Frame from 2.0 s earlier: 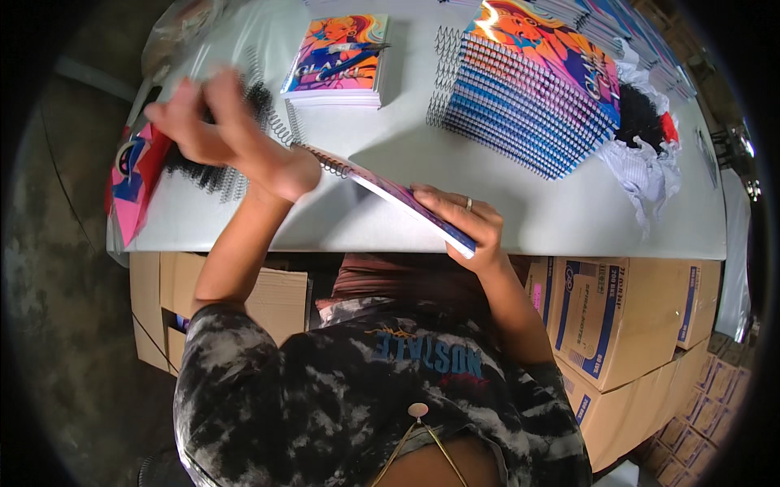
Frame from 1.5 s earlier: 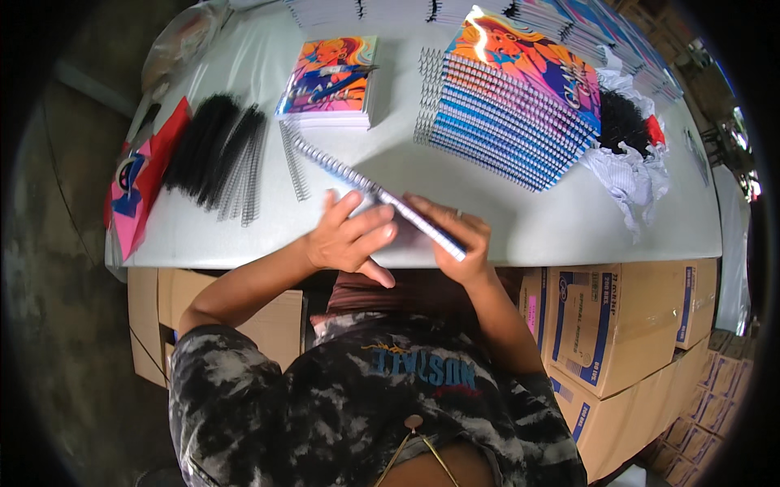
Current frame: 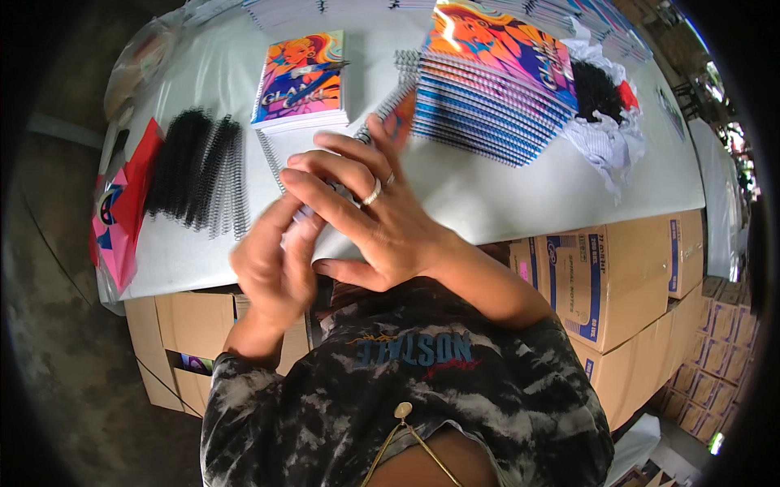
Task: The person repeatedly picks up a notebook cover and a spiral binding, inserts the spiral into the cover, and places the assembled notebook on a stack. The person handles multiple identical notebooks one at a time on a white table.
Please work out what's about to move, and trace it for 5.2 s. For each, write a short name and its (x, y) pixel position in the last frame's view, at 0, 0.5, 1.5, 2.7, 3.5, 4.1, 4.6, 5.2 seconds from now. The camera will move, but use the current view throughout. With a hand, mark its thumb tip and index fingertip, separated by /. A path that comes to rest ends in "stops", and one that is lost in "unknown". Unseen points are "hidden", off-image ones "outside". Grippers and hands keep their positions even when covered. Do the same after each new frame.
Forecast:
Glam Girl spiral notebook: (360, 152) (252, 196) (318, 157) (398, 169) stops
Glam Girl spiral notebook: (502, 44) (502, 44) (502, 44) (469, 251) (549, 204) (519, 66) (515, 16) (490, 45)
black spiral coil: (363, 131) (291, 150) (322, 115) (367, 171) stops
left hand: (322, 213)/(305, 175) (264, 165)/(266, 144) (268, 138)/(263, 141) (424, 202)/(415, 200) (470, 255)/(482, 201) outside (459, 0)/outside (420, 21)/(395, 15)
right hand: (316, 246)/(299, 160) (297, 155)/(286, 137) (366, 143)/(372, 110) (434, 212)/(438, 201) (660, 197)/(653, 191) (647, 34)/(656, 23) (588, 57)/(601, 66) (562, 97)/(584, 91)

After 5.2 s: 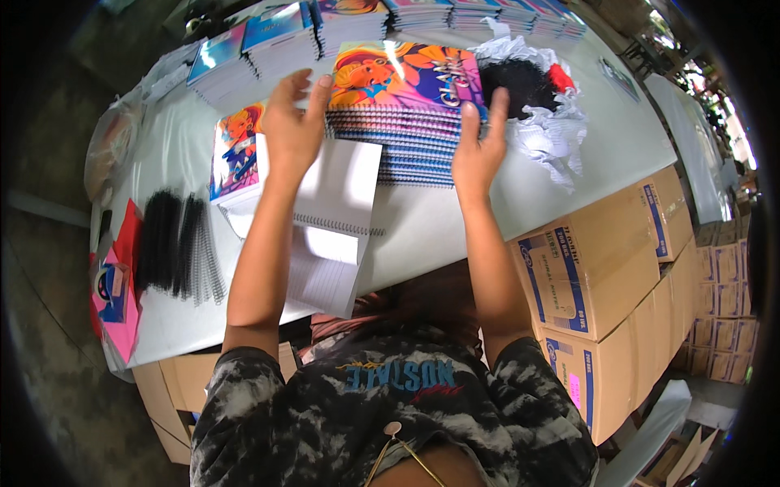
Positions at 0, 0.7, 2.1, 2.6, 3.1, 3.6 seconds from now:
Glam Girl spiral notebook: (322, 225) (306, 262) (410, 75) stops
Glam Girl notebook with blue back: (238, 152) (238, 152) (238, 152) (238, 152) (231, 150) (287, 244)
left hand: (322, 82)/(304, 80) (228, 241)/(247, 234) (321, 75)/(331, 95) (277, 152)/(265, 128) (209, 180)/(207, 169) (265, 258)/(225, 222)
right hand: (474, 109)/(499, 94) (359, 257)/(366, 227) (481, 98)/(483, 83) (471, 182)/(497, 151) (414, 231)/(418, 200) (342, 241)/(333, 228)

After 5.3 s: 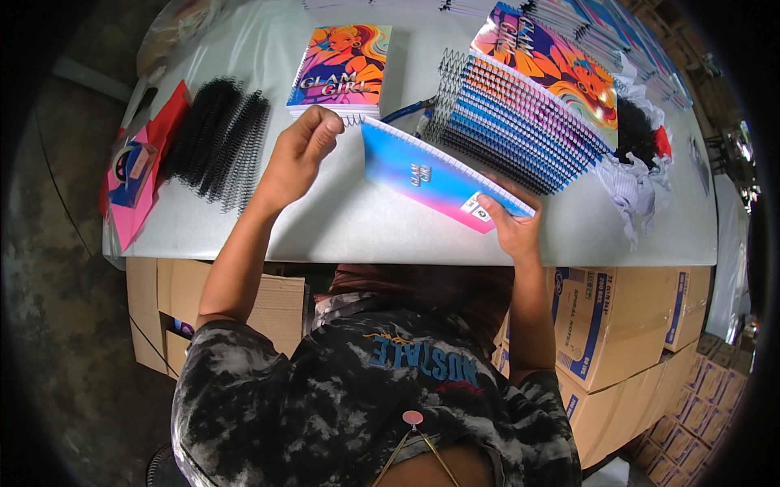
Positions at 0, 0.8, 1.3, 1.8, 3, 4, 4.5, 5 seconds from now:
Glam Girl notebook with blue back: (433, 180) (426, 197) (407, 211) (398, 219) (396, 216) (361, 153) (372, 223) (372, 221)
black spiral coil: (345, 121) (352, 139) (311, 143) (293, 143) (330, 150) (351, 132) (370, 149) (414, 179)
left hand: (336, 124)/(338, 132) (373, 152)/(362, 84) (356, 219)/(312, 147) (353, 218)/(357, 179) (417, 262)/(397, 167) (414, 273)/(397, 194) (341, 158)/(349, 144) (351, 159)/(349, 147)
right hand: (480, 198)/(480, 178) (470, 215)/(462, 195) (440, 230)/(433, 210) (424, 235)/(422, 211) (406, 223)/(400, 196) (381, 224)/(394, 170) (373, 171)/(379, 160) (368, 178)/(389, 160)

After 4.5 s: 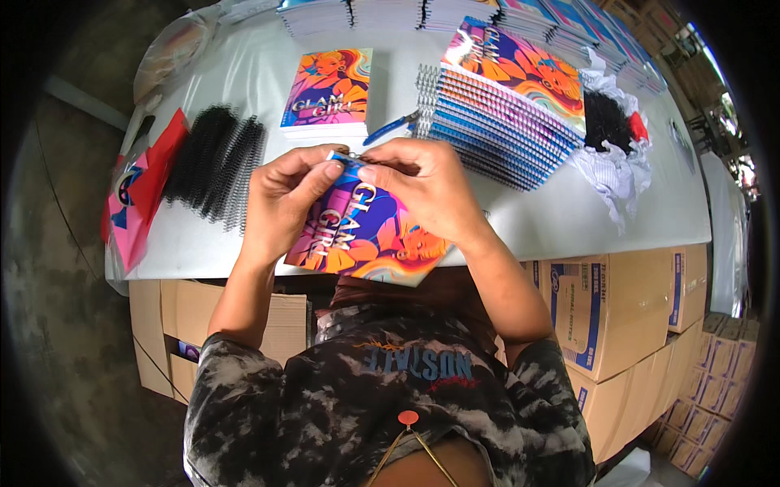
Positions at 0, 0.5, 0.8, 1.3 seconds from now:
Glam Girl notebook with blue back: (366, 225) (366, 224) (399, 213) (556, 36)
black spiral coil: (360, 158) (401, 183) (438, 183) (530, 79)
left hand: (335, 167)/(342, 155) (344, 169)/(341, 158) (379, 169)/(379, 163) (467, 16)/outside
right hand: (364, 177)/(368, 168) (360, 185)/(377, 168) (398, 187)/(415, 167) (609, 109)/(629, 111)

